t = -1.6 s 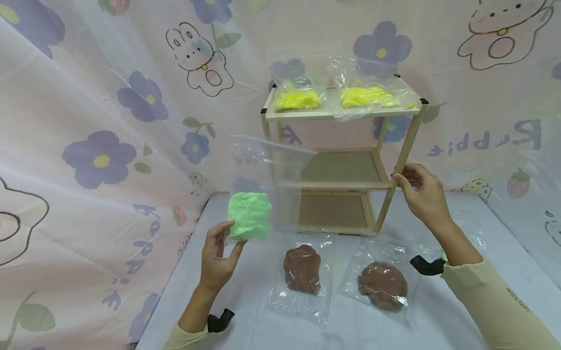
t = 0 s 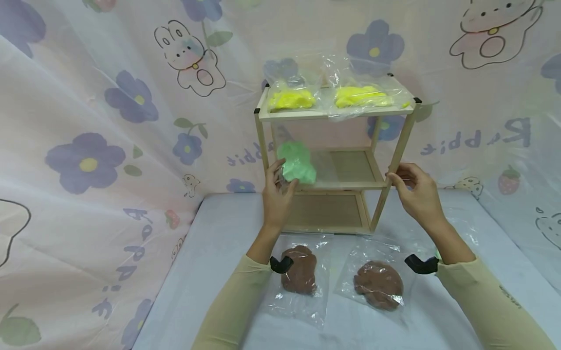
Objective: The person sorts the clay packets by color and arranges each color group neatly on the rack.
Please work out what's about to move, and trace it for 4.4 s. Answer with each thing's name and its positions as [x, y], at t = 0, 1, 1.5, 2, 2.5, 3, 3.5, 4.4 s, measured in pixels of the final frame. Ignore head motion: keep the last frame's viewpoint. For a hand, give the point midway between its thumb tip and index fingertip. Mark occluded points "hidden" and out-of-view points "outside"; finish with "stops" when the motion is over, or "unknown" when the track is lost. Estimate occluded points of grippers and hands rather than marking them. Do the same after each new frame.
left hand: [293, 169] [296, 170] [289, 175] [270, 174] [271, 167] stops
right hand: [394, 172] [394, 172] [402, 181] [426, 203] [454, 231] [470, 251] [477, 267] [470, 260]

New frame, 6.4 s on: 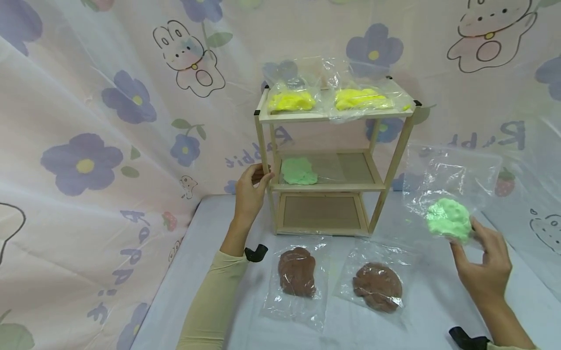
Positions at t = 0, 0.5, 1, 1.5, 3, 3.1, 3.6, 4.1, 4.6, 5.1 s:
green clay packet: [449, 219] [449, 229] [407, 228] [378, 214] [355, 169] [352, 169] [346, 170] stops
right hand: [470, 230] [469, 241] [427, 239] [398, 224] [368, 178] [366, 178] [361, 177] [359, 176] [365, 178] [382, 196]

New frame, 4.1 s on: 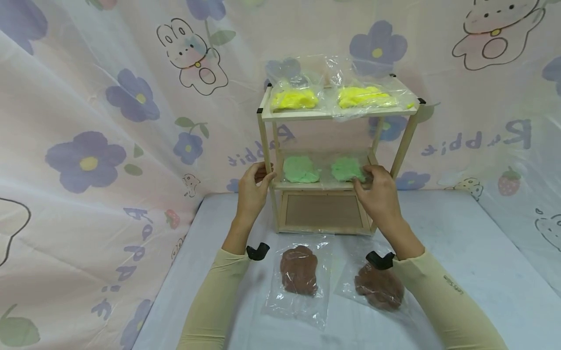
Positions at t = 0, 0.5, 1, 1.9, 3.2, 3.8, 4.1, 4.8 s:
right hand: [362, 175] [368, 177] [385, 195] [393, 253] [393, 295] [394, 296] [394, 296] [389, 283]

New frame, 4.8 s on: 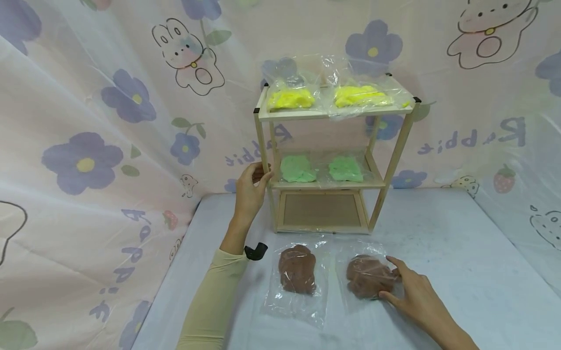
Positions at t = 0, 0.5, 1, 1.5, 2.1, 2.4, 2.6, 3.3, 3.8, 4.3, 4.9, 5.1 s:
round brown clay packet: [370, 276] [366, 273] [365, 266] [362, 263] [360, 261] [358, 255] [352, 248] [340, 224] [340, 220] [345, 218] [340, 223] [340, 224]
right hand: [386, 281] [382, 276] [378, 265] [378, 259] [375, 261] [371, 256] [367, 250] [349, 224] [347, 218] [355, 215] [351, 227] [350, 230]

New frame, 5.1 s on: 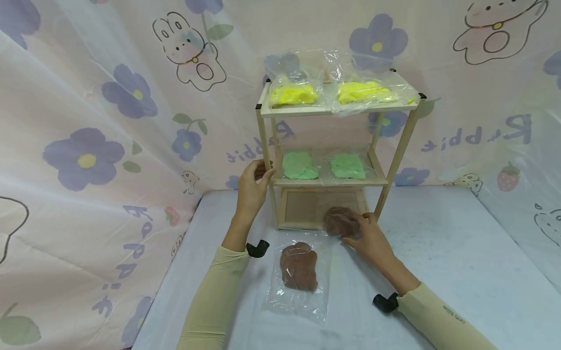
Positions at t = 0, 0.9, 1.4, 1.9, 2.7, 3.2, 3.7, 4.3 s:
round brown clay packet: [342, 222] [341, 215] [340, 214] [342, 209] stops
right hand: [352, 228] [354, 224] [354, 222] [355, 218] [358, 218] [349, 236] [332, 258] [315, 285]

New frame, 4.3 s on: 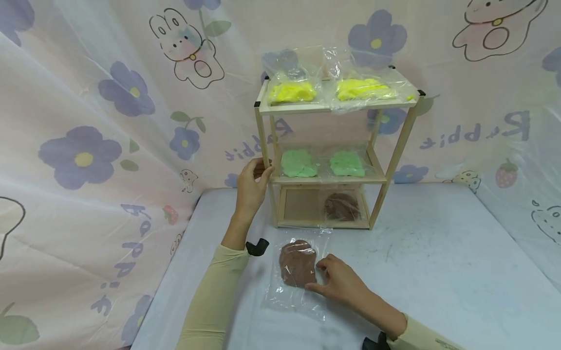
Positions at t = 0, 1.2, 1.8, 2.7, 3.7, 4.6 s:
oblong brown clay packet: [297, 263] [302, 262] [302, 261] [301, 248] [309, 209] [310, 201]
right hand: [314, 283] [322, 277] [319, 270] [321, 258] [323, 221] [319, 207]

